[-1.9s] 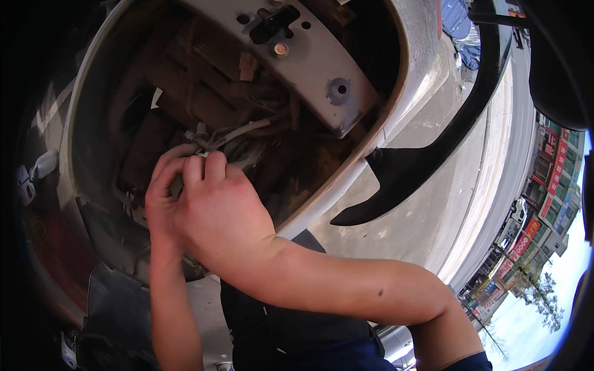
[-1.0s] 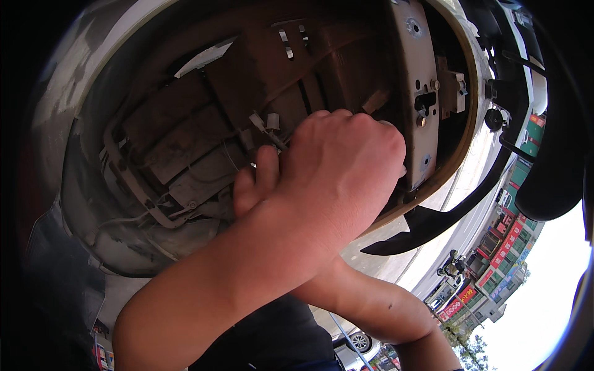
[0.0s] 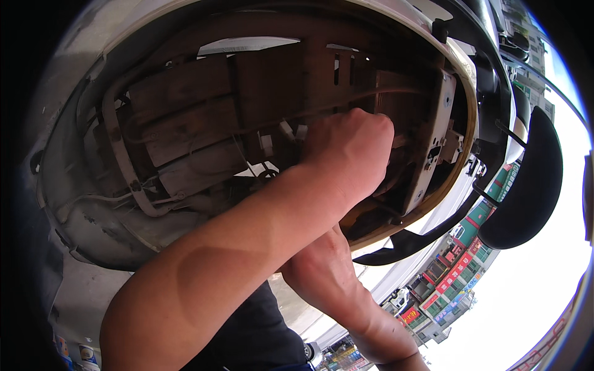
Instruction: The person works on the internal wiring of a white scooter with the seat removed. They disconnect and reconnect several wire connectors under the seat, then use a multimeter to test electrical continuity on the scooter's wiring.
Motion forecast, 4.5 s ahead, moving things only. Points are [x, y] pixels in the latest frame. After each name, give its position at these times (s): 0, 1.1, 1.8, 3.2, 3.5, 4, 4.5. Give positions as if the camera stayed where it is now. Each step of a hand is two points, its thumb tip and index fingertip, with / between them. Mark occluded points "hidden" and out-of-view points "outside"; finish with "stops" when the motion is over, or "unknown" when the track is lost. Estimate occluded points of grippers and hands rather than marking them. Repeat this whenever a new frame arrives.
wiring harness with white connectors: [290, 144] [284, 174] [285, 180] [321, 200] [325, 196] [341, 218] [368, 179]
left hand: [384, 161]/[370, 146] [385, 163]/[384, 149] [391, 155]/[391, 159] [344, 158]/[342, 154] [346, 155]/[343, 149] [362, 159]/[356, 152] [357, 161]/[357, 143]
right hand: [282, 243]/[277, 214] [360, 201]/[382, 181] [364, 215]/[389, 184] [324, 254]/[341, 224] [336, 259]/[354, 226] [340, 249]/[363, 213] [302, 226]/[325, 183]

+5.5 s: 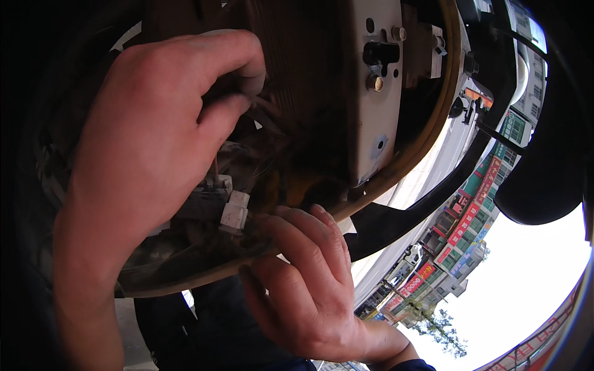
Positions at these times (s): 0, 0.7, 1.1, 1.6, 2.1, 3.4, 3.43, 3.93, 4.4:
wiring harness with white connectors: [221, 185] [276, 158] [222, 176] [196, 192] [200, 187] [193, 182] [196, 179] [198, 188] [207, 182]
left hand: [228, 104]/[236, 86] [222, 111]/[222, 101] [214, 130]/[209, 121] [192, 159]/[191, 134] [196, 151]/[197, 131] [181, 108]/[183, 80] [183, 110]/[185, 82] [193, 157]/[189, 118] [186, 182]/[199, 147]
right hand: [257, 270]/[257, 250] [318, 271]/[312, 263] [257, 273]/[245, 251] [389, 231]/[396, 216] [378, 237]/[385, 213] [373, 232]/[390, 226] [372, 234]/[389, 229] [370, 229]/[388, 208] [368, 236]/[384, 210]

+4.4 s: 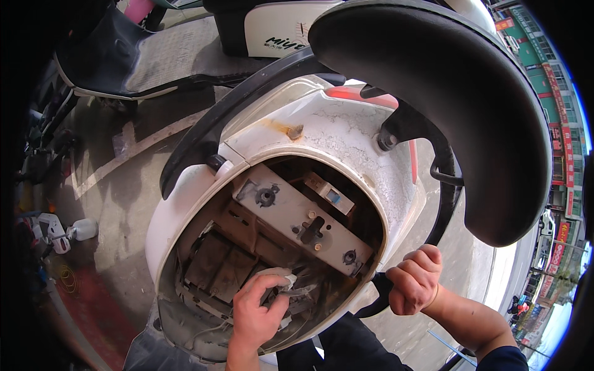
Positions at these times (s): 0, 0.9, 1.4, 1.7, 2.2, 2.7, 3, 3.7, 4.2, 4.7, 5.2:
wiring harness with white connectors: [293, 292] [295, 289] [318, 280] [303, 286] [297, 272] [297, 273] [293, 276] [293, 279] [294, 278] [295, 281] [305, 283]
left hand: [285, 295]/[283, 281] [245, 284]/[241, 288] [300, 314]/[290, 291] [295, 310]/[292, 300] [274, 291]/[273, 284] [281, 302]/[267, 290] [283, 300]/[281, 292] [283, 304]/[274, 286] [292, 311]/[272, 281] [287, 309]/[275, 293] [283, 309]/[280, 296]
right hand: [396, 288]/[393, 272] [409, 273]/[406, 257] [351, 296]/[326, 296] [305, 297]/[289, 291] [326, 283]/[286, 278] [316, 282]/[285, 272] [305, 281]/[272, 277] [305, 282]/[272, 278] [306, 282]/[273, 278] [309, 288]/[278, 283] [332, 307]/[313, 308]

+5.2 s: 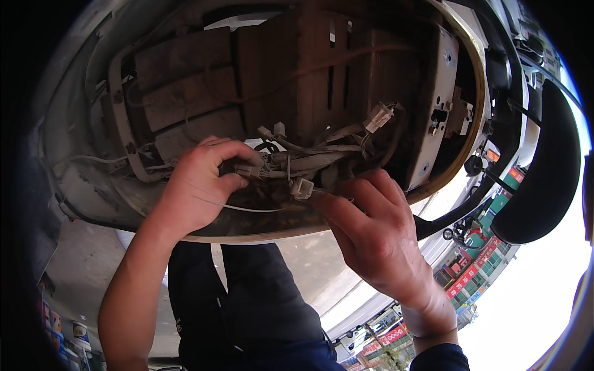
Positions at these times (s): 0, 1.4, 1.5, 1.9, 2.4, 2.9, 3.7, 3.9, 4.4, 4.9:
wiring harness with white connectors: [297, 165] [298, 159] [292, 160] [277, 147] [283, 146] [296, 141] [292, 150] [312, 150] [334, 164] [325, 168]
left hand: [240, 181]/[252, 159] [255, 160]/[256, 156] [250, 167]/[253, 160] [248, 182]/[253, 159] [277, 196]/[266, 156] [261, 158]/[252, 143] [231, 143]/[230, 138] [160, 145]/[156, 135] [132, 187]/[123, 177] [179, 210]/[178, 191]
right hand: [340, 214]/[324, 200] [335, 211]/[329, 186] [328, 197]/[323, 168] [298, 128]/[298, 113] [298, 123]/[297, 110] [285, 201]/[292, 194] [284, 199]/[289, 190] [288, 204]/[290, 197] [311, 215]/[311, 205] [310, 219]/[312, 210]

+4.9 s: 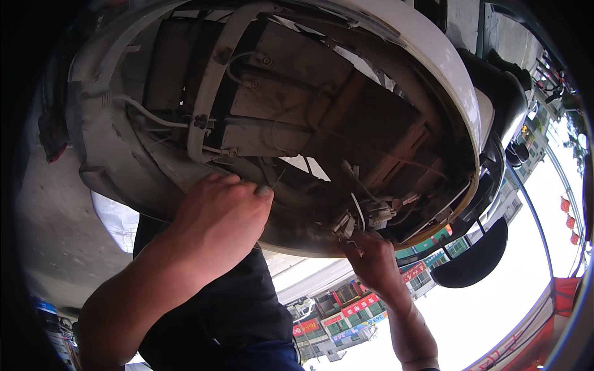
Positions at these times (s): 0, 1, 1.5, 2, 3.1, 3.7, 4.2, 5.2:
wiring harness with white connectors: [367, 215] [358, 179] [363, 204] [343, 152] [335, 151] stops
left hand: [255, 216]/[256, 197] [312, 192]/[297, 186] [307, 218]/[304, 204] [298, 181]/[302, 171] [263, 171]/[270, 157] [272, 174]/[268, 152] [263, 187]/[272, 154] [299, 187]/[313, 168]
right hand: [347, 244]/[347, 237] [324, 222]/[322, 210] [351, 246]/[347, 241] [332, 180]/[329, 180] [327, 186]/[326, 184] [330, 180]/[328, 184] [330, 182]/[328, 184] [326, 185]/[326, 185]

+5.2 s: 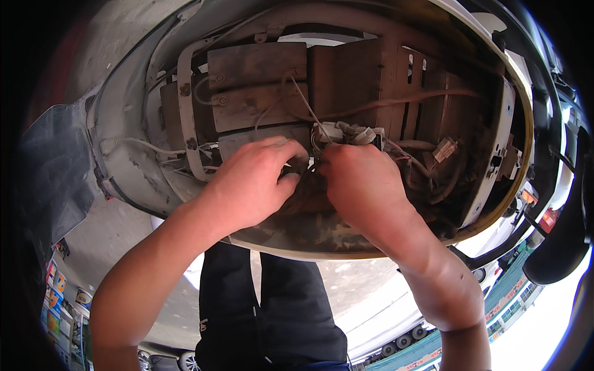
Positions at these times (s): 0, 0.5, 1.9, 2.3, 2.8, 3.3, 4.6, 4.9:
wiring harness with white connectors: [339, 137] [341, 138] [330, 149] [330, 153] [377, 157] [357, 153] stops
left hand: [290, 179]/[301, 155] [310, 186]/[304, 159] [311, 175]/[311, 180] [297, 186]/[298, 191] [307, 97]/[310, 67] [337, 191]/[353, 163] unknown
right hand: [332, 174]/[335, 175] [335, 169]/[338, 172] [484, 252]/[487, 243] [483, 253]/[487, 243] [486, 253]/[485, 242] [484, 250]/[484, 241] [470, 214]/[466, 213] [453, 191]/[464, 191]

